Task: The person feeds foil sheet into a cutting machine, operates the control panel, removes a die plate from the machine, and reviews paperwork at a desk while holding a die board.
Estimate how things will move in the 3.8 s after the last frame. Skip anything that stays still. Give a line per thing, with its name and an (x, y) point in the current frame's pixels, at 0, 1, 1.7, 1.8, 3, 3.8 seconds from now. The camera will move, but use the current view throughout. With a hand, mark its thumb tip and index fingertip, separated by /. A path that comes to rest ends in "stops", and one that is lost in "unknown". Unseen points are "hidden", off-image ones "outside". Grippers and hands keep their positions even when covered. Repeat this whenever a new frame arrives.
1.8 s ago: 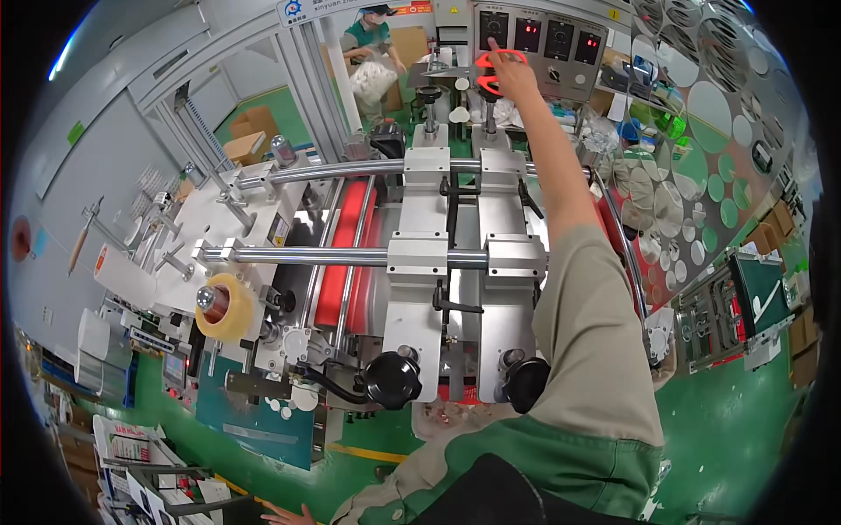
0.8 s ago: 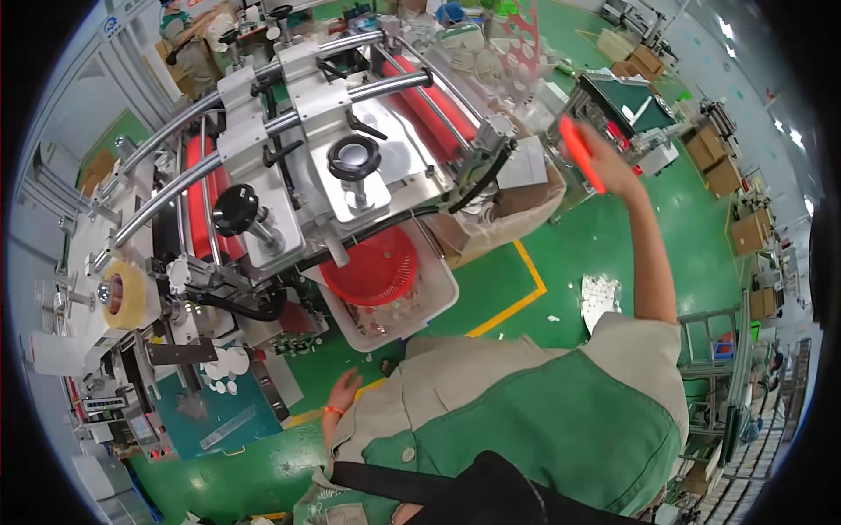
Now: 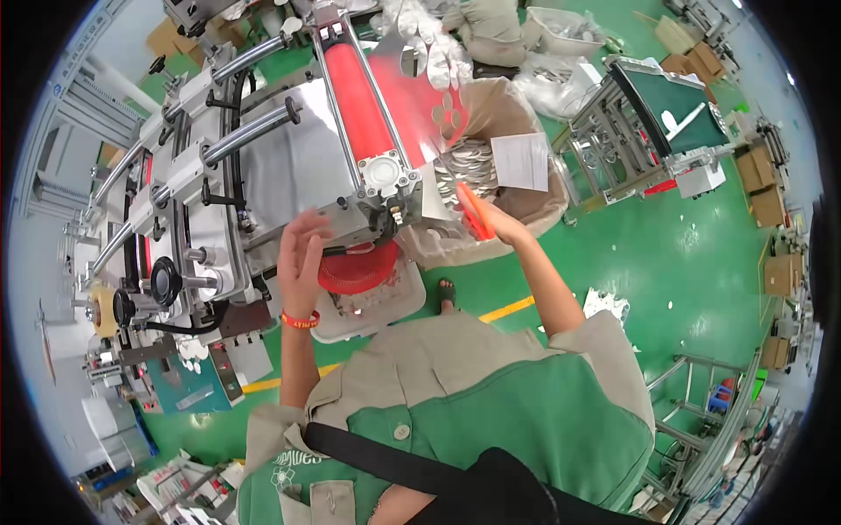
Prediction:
orange-handled scissors: (470, 207) (443, 156) (417, 119) (420, 115) (512, 246) (516, 271)
left hand: (315, 238)/(316, 214) (321, 257)/(313, 236) (311, 275)/(302, 258) (310, 275)/(300, 257) (209, 346)/(209, 350) (244, 334)/(246, 337)
right hand: (459, 194)/(454, 210) (422, 141)/(433, 162) (400, 106)/(415, 115) (400, 104)/(416, 112) (500, 231)/(505, 244) (508, 261)/(513, 274)

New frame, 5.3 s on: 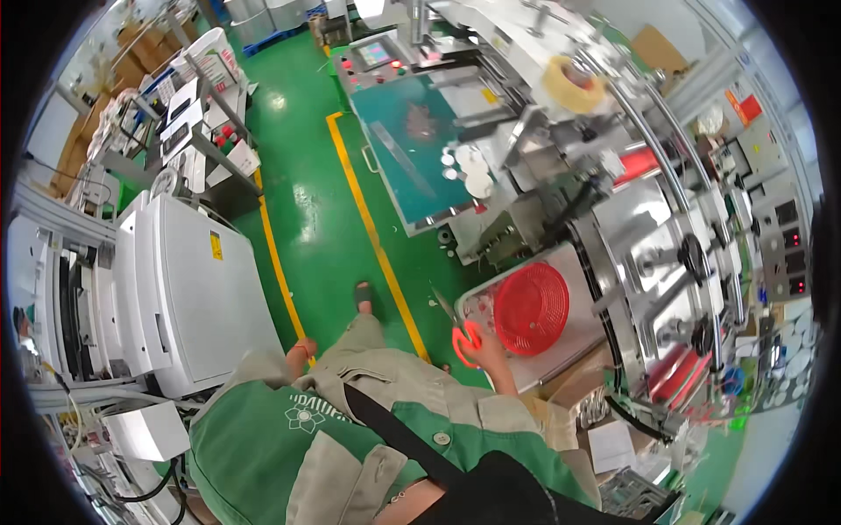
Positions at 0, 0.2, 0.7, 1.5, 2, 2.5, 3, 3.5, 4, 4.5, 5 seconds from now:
orange-handled scissors: (460, 331) (448, 228) (438, 137) stops
silver foil sheet: hidden outside outside outside outside (425, 6) outside (422, 6) outside (420, 3) outside
left hand: (318, 348)/(316, 349) (303, 330)/(305, 329) (271, 180)/(273, 176) (355, 28)/(358, 32) (400, 6)/(398, 9) (391, 10)/(392, 13) (395, 2)/(399, 7) (390, 2)/(392, 4) (392, 4)/(397, 7) outside/(391, 3) unknown
right hand: (462, 343)/(473, 325) (444, 242)/(461, 228) (385, 133)/(385, 128) outside outside/(380, 3) (377, 5)/(378, 7) (377, 3)/(378, 6) stops

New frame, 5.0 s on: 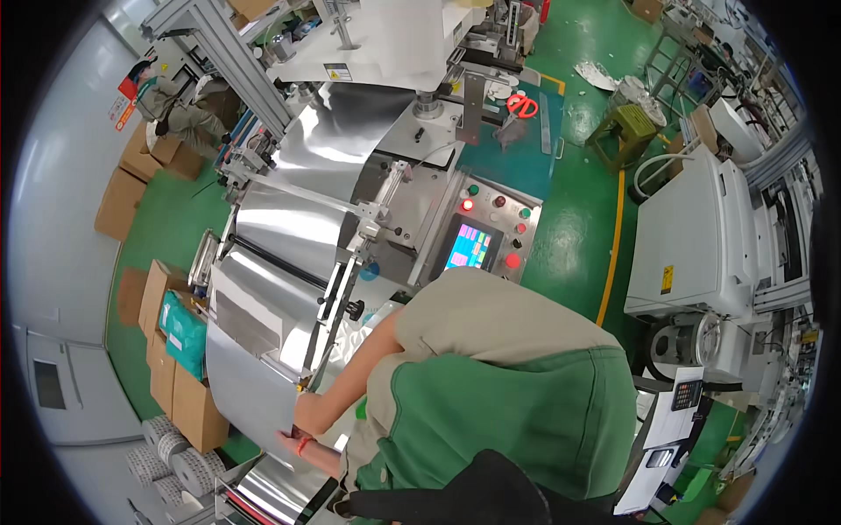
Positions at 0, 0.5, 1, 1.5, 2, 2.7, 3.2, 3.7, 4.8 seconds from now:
silver foil sheet: (247, 397) (243, 403) (239, 408) (241, 394) (235, 394) (242, 392) (240, 398) (247, 400) (270, 336)
right hand: (313, 424)/(314, 421) (313, 426)/(313, 424) (326, 420)/(326, 419) (323, 418)/(323, 417) (322, 420)/(322, 418) (345, 182)/(339, 160) (344, 195)/(333, 173) (347, 187)/(331, 175) (410, 239)/(402, 235)

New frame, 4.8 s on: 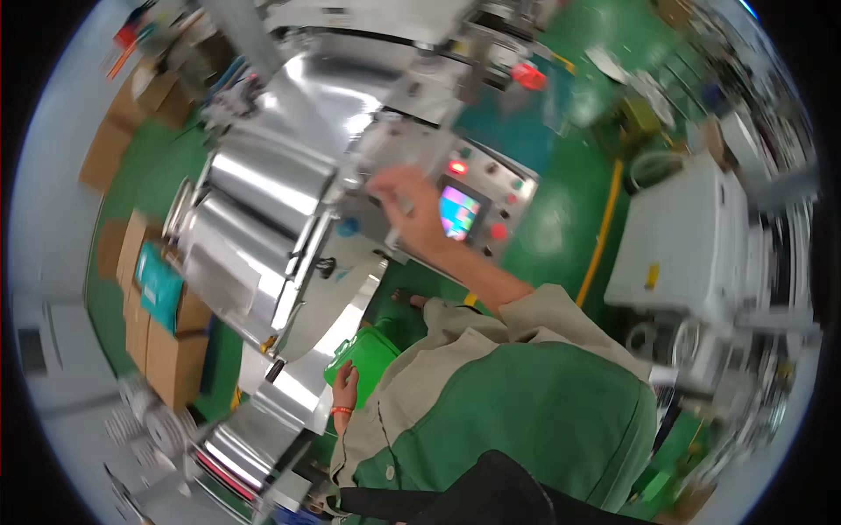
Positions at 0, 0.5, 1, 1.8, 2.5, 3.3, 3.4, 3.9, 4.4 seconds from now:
left hand: (354, 369)/(349, 360) (467, 314)/(463, 306) (594, 368)/(598, 359) (629, 371)/(635, 368) (611, 350)/(617, 347) (611, 338)/(614, 333) (610, 340)/(614, 335) (613, 340)/(616, 334) (587, 244)/(581, 233)
right hand: (385, 195)/(376, 190) (577, 370)/(575, 363) (619, 443)/(622, 456) (646, 375)/(661, 403) (647, 417)/(676, 401) (624, 438)/(632, 455) (615, 444)/(620, 463) (623, 431)/(628, 451) (654, 276)/(657, 267)

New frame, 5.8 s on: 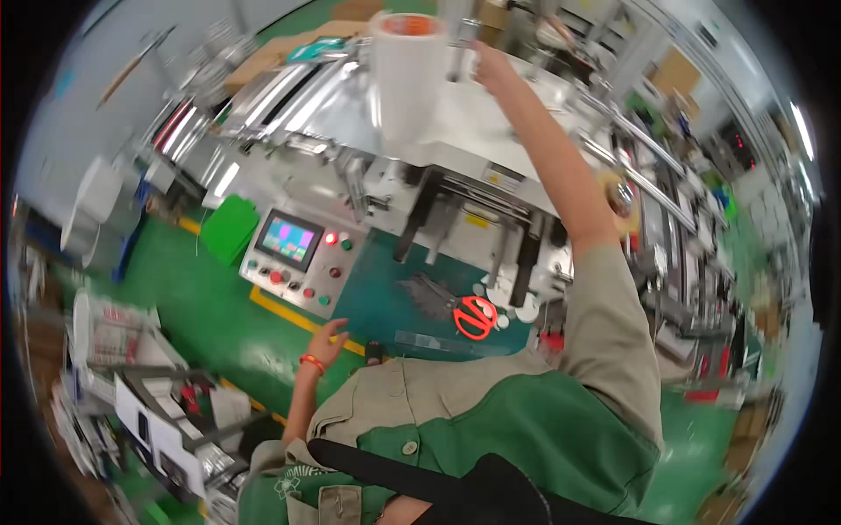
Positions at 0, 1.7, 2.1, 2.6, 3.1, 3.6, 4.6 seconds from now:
left hand: (349, 338)/(348, 322) (323, 363)/(324, 360) (325, 378)/(327, 375) (334, 384)/(336, 382) (322, 378)/(324, 377) (355, 337)/(359, 327) (466, 222)/(483, 199)
right hand: (457, 41)/(457, 46) (601, 109)/(608, 121) (594, 116)/(615, 122) (601, 122)/(601, 112) (601, 126)/(603, 127) (593, 154)/(589, 142) (455, 353)/(455, 335)

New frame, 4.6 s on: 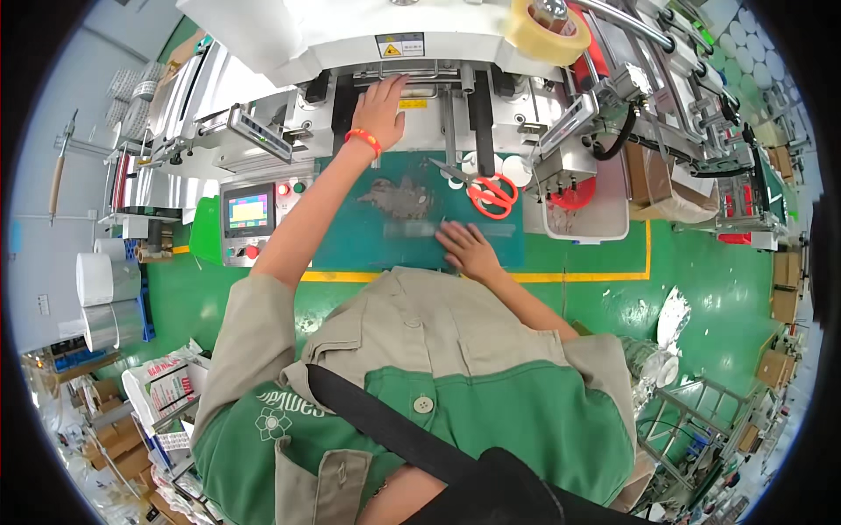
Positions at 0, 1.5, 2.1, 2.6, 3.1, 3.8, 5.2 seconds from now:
metal die plate with handle: (414, 81) (416, 140) (409, 141) (411, 154) (402, 169) (458, 291) (343, 246)
left hand: (398, 112)/(404, 81) (332, 139)/(325, 137) (320, 129)/(338, 134) (321, 141)/(336, 146) (300, 135)/(321, 142) (384, 273)/(399, 276) (300, 308)/(304, 270)
right hand: (449, 251)/(441, 233) (531, 143)/(520, 145) (493, 153)/(477, 148) (499, 132)/(474, 130) (483, 135)/(472, 136) (526, 313)/(516, 281) (400, 280)/(376, 277)

